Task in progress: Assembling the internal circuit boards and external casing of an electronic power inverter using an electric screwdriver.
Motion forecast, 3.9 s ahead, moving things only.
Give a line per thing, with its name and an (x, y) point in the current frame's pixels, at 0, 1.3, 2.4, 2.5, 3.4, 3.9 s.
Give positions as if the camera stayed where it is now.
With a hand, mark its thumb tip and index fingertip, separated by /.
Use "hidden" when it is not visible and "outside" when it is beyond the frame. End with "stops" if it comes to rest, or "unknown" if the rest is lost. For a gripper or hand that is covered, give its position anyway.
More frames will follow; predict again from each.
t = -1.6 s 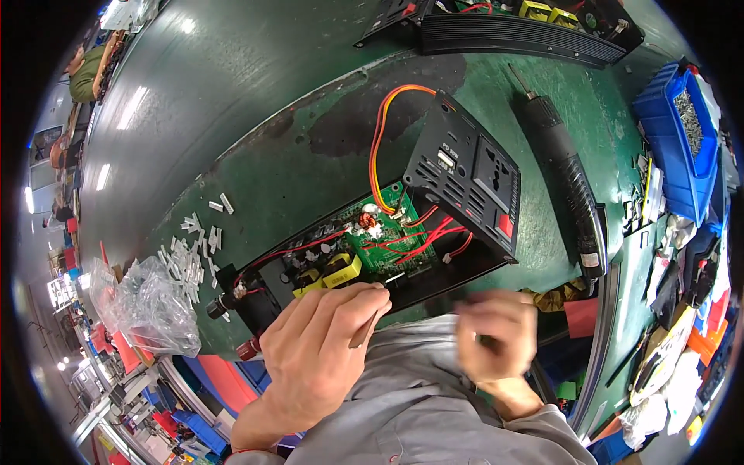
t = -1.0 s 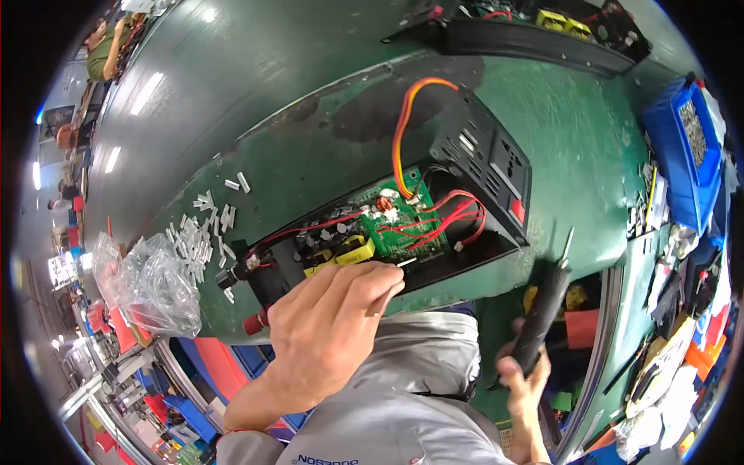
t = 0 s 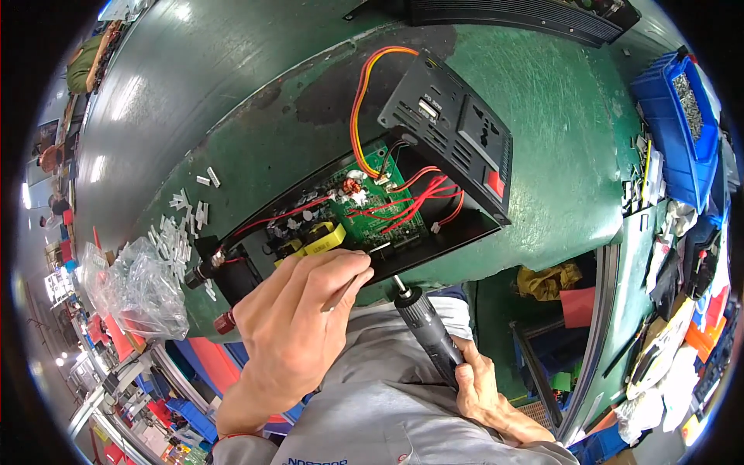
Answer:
black power inverter with open casing: (355, 223) (355, 223) (352, 227) (358, 222) (386, 233) (395, 233)
black electric screwdriver: (432, 335) (431, 340) (429, 351) (436, 351) (614, 227) (580, 180)
metal tweezers: (342, 293) hidden (378, 277) (359, 285) (250, 325) (256, 320)
left hand: (356, 272)/(352, 260) (326, 328)/(316, 297) (363, 305)/(369, 268) (366, 307)/(370, 272) (246, 298)/(247, 319) (252, 292)/(249, 318)
right hand: (451, 364)/(444, 340) (427, 392)/(423, 359) (458, 358)/(416, 362) (459, 350)/(407, 360) (594, 269)/(614, 248) (428, 290)/(393, 285)

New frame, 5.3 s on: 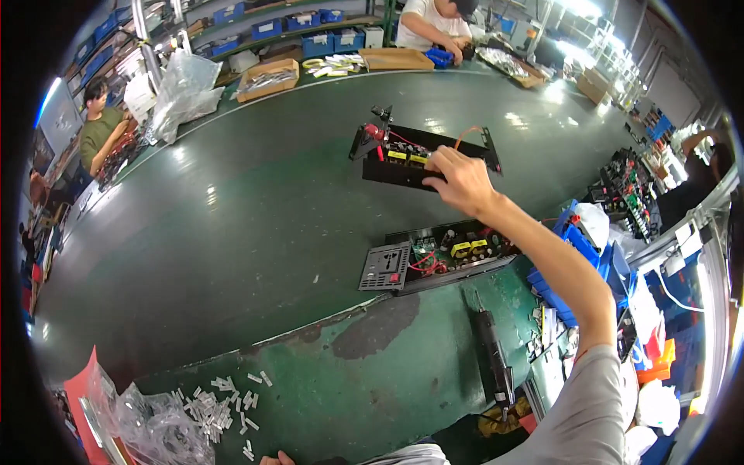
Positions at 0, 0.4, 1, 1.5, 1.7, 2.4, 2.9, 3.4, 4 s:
black power inverter with open casing: (421, 160) (422, 184) (513, 88) (513, 88) (513, 88) (513, 88) hidden hidden hidden
black power inverter with open casing: (451, 253) (451, 253) (451, 253) (445, 254) (441, 251) (436, 243) (367, 404) (367, 415) (377, 418)
left hand: (278, 454)/outside (274, 461)/outside (269, 462)/outside (269, 450)/outside (274, 450)/outside (282, 449)/outside (256, 452)/(260, 442) (264, 444)/(255, 437) (298, 407)/(296, 397)
right hand: (424, 182)/(433, 171) (421, 195)/(427, 181) (444, 139)/(449, 137) (478, 266)/(483, 257) (472, 272)/(476, 256) (468, 274)/(473, 262) (413, 429)/(404, 431) (407, 450)/(400, 449) (399, 444)/(403, 438)

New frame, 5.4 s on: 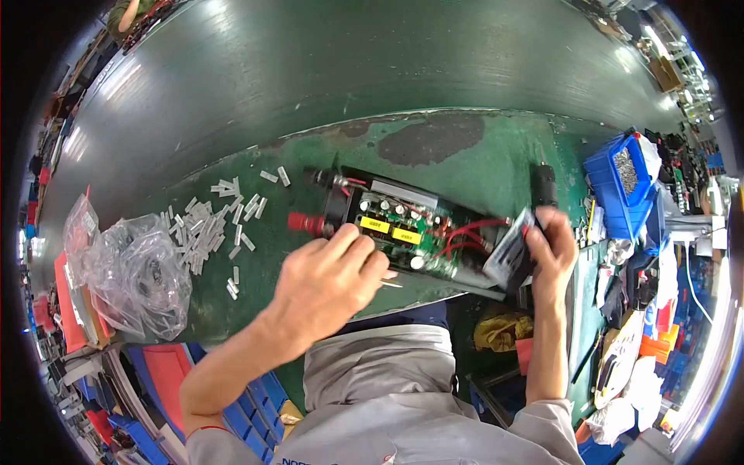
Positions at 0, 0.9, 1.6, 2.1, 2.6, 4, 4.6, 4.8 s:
black power inverter with open casing: (418, 236) (406, 222) stops
metal tweezers: (387, 282) (276, 300) (197, 280) (167, 270) hidden hidden hidden hidden
left hand: (378, 276)/(365, 269) (282, 284)/(278, 281) (246, 287)/(239, 286) (166, 274)/(158, 267) (164, 270)/(157, 265) (242, 249)/(235, 225) (302, 204)/(301, 178) (304, 203)/(307, 180)
right hand: (524, 233)/(532, 218) (447, 280)/(452, 275) (448, 286)/(449, 280) (418, 283)/(415, 278) (420, 287)/(421, 284) (393, 306)/(395, 290) (411, 290)/(414, 281) (410, 289)/(412, 280)

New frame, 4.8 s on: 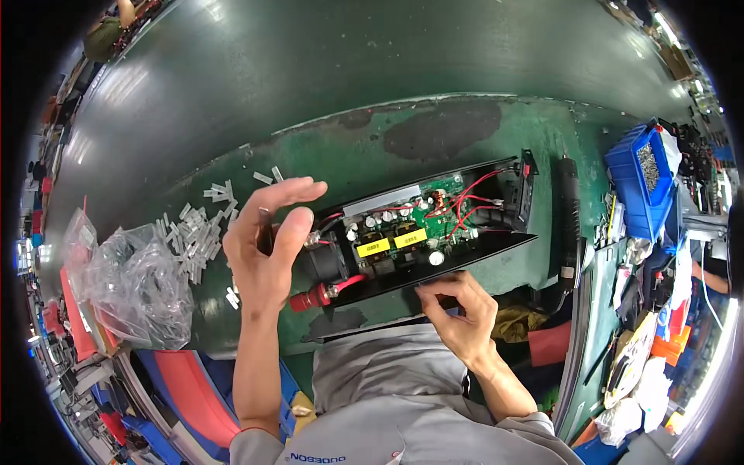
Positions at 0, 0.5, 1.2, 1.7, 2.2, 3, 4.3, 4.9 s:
left hand: (298, 213)/(301, 184) (309, 248)/(318, 202) (316, 260)/(324, 225) (315, 255)/(325, 231) (317, 247)/(332, 224) (318, 238)/(326, 203) (152, 298)/(144, 290) (218, 281)/(216, 271)
right hand: (420, 295)/(422, 287) (415, 299)/(428, 299) (416, 302)/(432, 305) (422, 298)/(437, 300) (433, 294)/(432, 292) (439, 293)/(440, 273) (468, 298)/(467, 295) (425, 324)/(423, 327)

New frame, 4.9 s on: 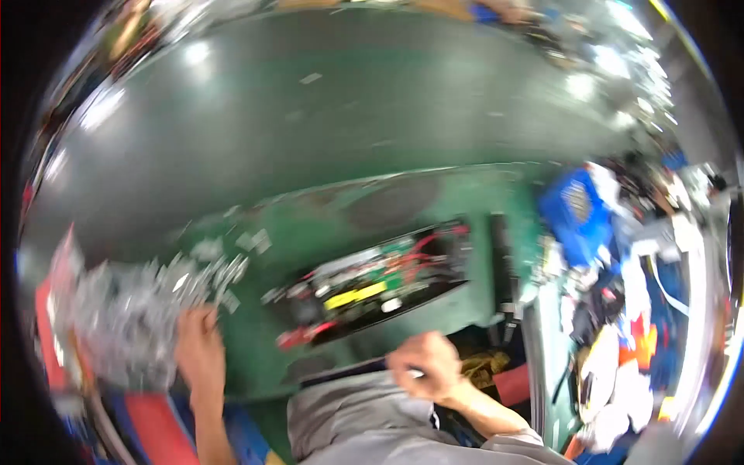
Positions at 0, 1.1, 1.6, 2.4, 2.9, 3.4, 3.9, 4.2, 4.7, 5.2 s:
metal tweezers: hidden (308, 323) (335, 305) (344, 298) (345, 309) (347, 335) (339, 336) (313, 326) (300, 320) (307, 314)
small metal clamp plate: hidden hidden hidden (401, 311) (402, 314) (382, 313) (379, 308) (374, 304) (362, 299) (360, 293)
left hand: (209, 323)/(208, 314) (325, 306)/(330, 304) (346, 310)/(345, 298) (357, 310)/(351, 291) (361, 317)/(351, 296) (354, 331)/(353, 321) (348, 331)/(347, 320) (323, 327)/(309, 321) (296, 323)/(281, 311) (303, 317)/(286, 305)
right hand: (394, 362)/(393, 362) (374, 338)/(371, 322) (385, 332)/(383, 319) (408, 313)/(404, 303) (409, 317)/(410, 308) (416, 328)/(427, 323) (453, 311)/(455, 298) (398, 310)/(392, 296) (365, 295)/(384, 290) (367, 291)/(378, 284)

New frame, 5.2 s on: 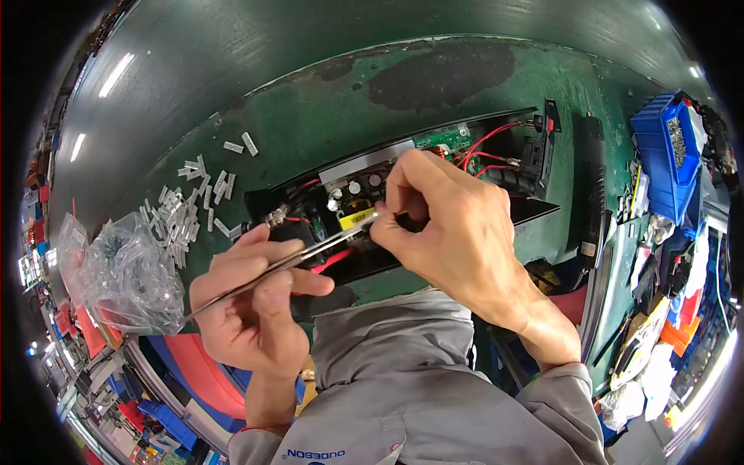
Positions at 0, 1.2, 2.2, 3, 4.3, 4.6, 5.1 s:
black electric screwdriver: (591, 188) (591, 188) (441, 331) (436, 336) (416, 328) stops
metal tweezers: (279, 267) (359, 287) (374, 284) (363, 289) (376, 275) (380, 280) (384, 273)
small metal clamp plate: (371, 217) (402, 233) (403, 238) (400, 239) hidden hidden hidden
left hand: (272, 275)/(246, 258) (385, 265)/(387, 251) (386, 269)/(390, 251) (379, 271)/(381, 254) (372, 274)/(364, 253) (370, 273)/(367, 249) (371, 270)/(371, 250)
right hand: (388, 206)/(404, 199) (584, 217)/(609, 201) (439, 369)/(445, 346) (469, 346)/(427, 356) (414, 364)/(406, 357) stops

